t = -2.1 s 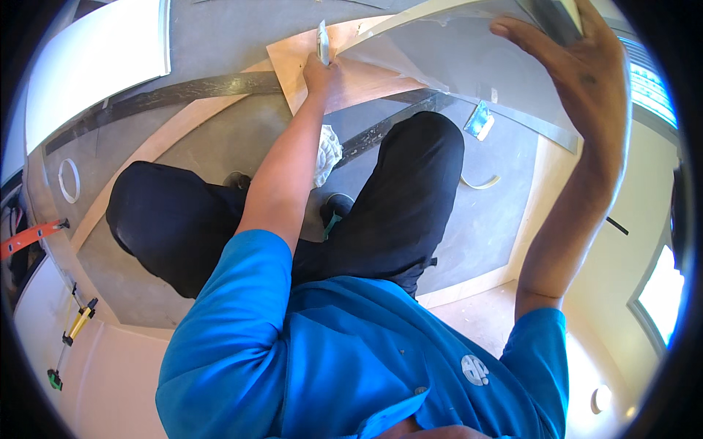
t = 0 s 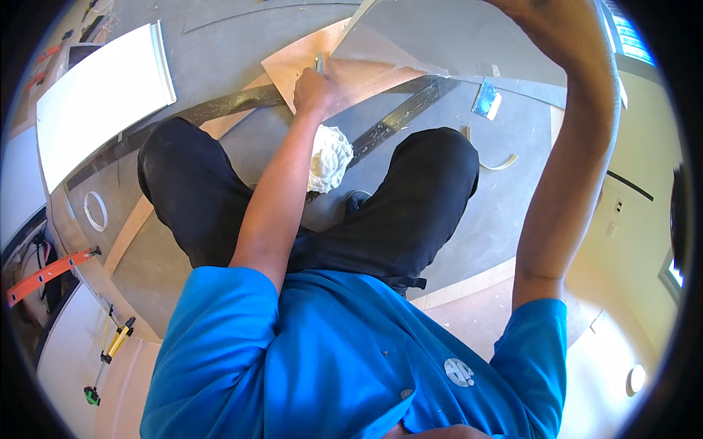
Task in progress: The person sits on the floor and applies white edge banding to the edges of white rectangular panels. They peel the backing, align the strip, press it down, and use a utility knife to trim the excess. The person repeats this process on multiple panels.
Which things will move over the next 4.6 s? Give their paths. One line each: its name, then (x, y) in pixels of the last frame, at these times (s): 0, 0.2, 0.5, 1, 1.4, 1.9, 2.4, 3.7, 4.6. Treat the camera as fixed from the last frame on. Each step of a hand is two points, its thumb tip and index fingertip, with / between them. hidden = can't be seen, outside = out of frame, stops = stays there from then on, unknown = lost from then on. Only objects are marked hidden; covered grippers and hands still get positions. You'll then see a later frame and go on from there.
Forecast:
grey cabinet door panel with hinges: (461, 38) (450, 42) (458, 49) (464, 92) (497, 95) (457, 7) (434, 24) (421, 10) (413, 19)
silver utility knife: (320, 66) (299, 50) (346, 2) (335, 37) (231, 38) (222, 45) (228, 55) (310, 71) (301, 66)
left hand: (328, 80)/(317, 80) (317, 62)/(313, 61) (366, 15)/(352, 13) (378, 51)/(359, 45) (268, 31)/(268, 34) (259, 38)/(260, 42) (255, 53)/(253, 56) (316, 82)/(305, 84) (308, 78)/(300, 78)

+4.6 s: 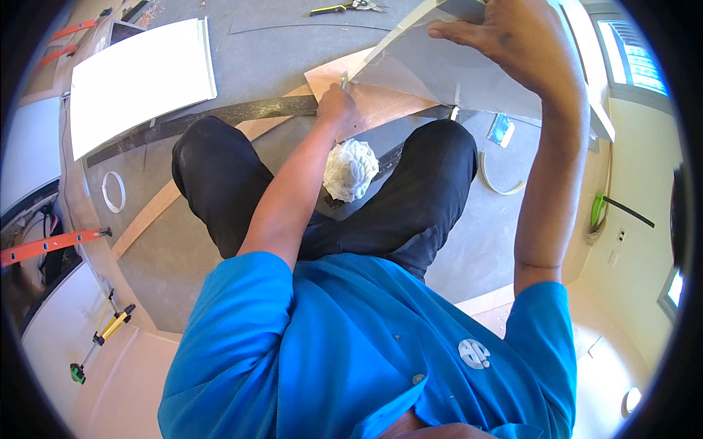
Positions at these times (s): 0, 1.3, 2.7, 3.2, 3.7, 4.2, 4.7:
grey cabinet door panel with hinges: (461, 68) (454, 67) (439, 72) (465, 73) (466, 72) (512, 77) (461, 92)
silver utility knife: (343, 83) (346, 81) (331, 83) (320, 92) stops
left hand: (347, 95)/(340, 94) (350, 91)/(340, 90) (329, 91)/(320, 89) (376, 48)/(377, 48) (399, 67)/(391, 50) (565, 47)/(572, 8) (499, 91)/(509, 75)
right hand: (446, 24)/outside (444, 25)/outside (464, 52)/(476, 16) (453, 47)/(467, 8) (506, 70)/(525, 40) (608, 161)/(619, 155) (518, 164)/(530, 158)

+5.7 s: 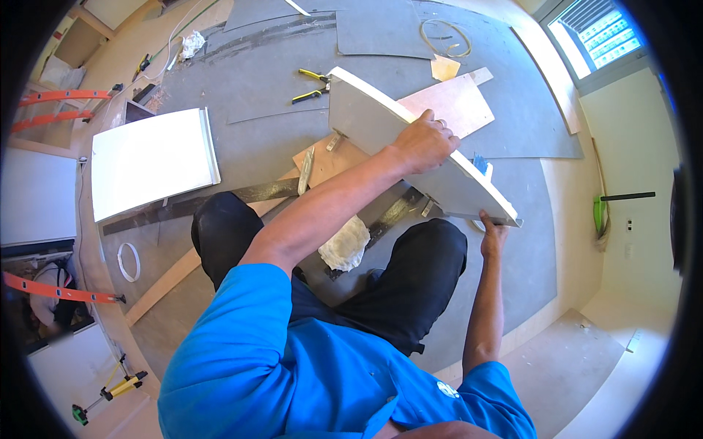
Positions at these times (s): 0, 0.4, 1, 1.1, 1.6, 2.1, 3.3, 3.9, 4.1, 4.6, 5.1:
grey cabinet door panel with hinges: (417, 148) (407, 139) (401, 141) (400, 141) (402, 140) (400, 140) (392, 143) (402, 142) (395, 142) (401, 148) (409, 160)
left hand: (442, 156)/(446, 146) (442, 158)/(449, 146) (335, 68)/(338, 76) (337, 69)/(338, 73) (333, 118)/(334, 105) (324, 100)/(335, 78) (306, 101)/(307, 97) (356, 115)/(341, 95) (344, 104)/(343, 88) (336, 105)/(335, 97) (329, 113)/(324, 106)
right hand: (481, 212)/(493, 204) (485, 202)/(509, 179) (451, 177)/(465, 163) (451, 177)/(465, 164) (452, 178)/(468, 164) (451, 180)/(465, 166) (408, 135)/(427, 113) (404, 134)/(424, 115) (397, 136)/(414, 119) (404, 149)/(417, 133) (439, 178)/(452, 165)

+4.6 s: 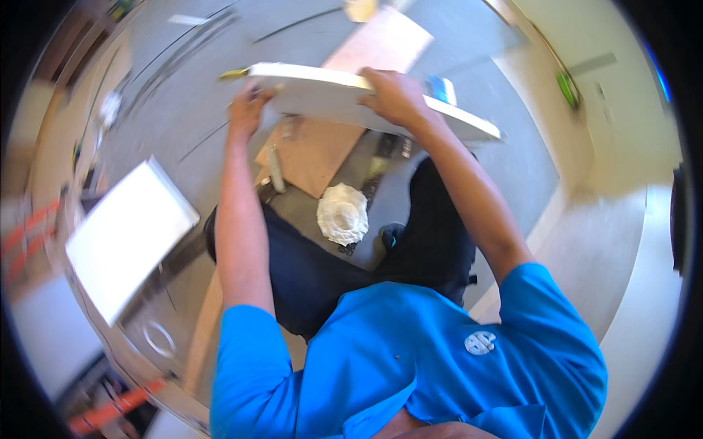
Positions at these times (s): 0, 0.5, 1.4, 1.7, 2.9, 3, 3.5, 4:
grey cabinet door panel with hinges: (351, 101) (365, 109) (479, 102) (505, 103) (530, 111) (532, 114) (512, 136) (492, 116)
left hand: (267, 92)/(262, 85) (264, 103)/(256, 99) unknown
right hand: (356, 101)/(361, 79) (404, 112)/(410, 95) (516, 122)/(520, 112) (510, 128)/(513, 119) (548, 116)/(556, 104) (531, 81)/(532, 67) (531, 69)/(522, 57) (500, 30)/(502, 29)

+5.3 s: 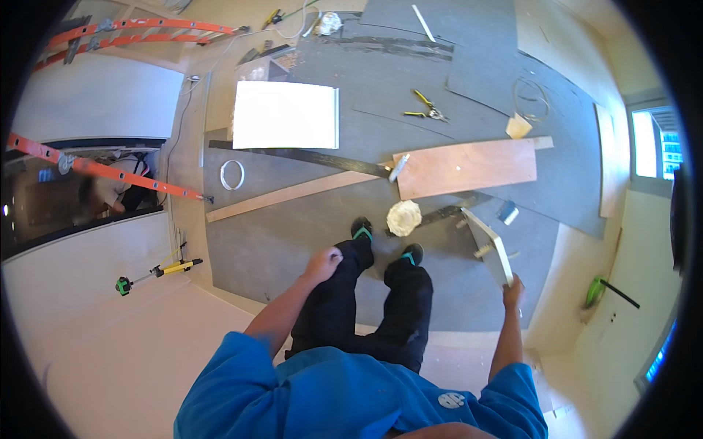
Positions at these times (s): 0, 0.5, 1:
grey cabinet door panel with hinges: (489, 250) (496, 252) (506, 235)
left hand: (339, 257)/(337, 256) (283, 324)/(278, 330) (272, 222)/(274, 228)
right hand: (506, 284)/(513, 273) (510, 283)/(516, 275) (549, 261)/(557, 244)

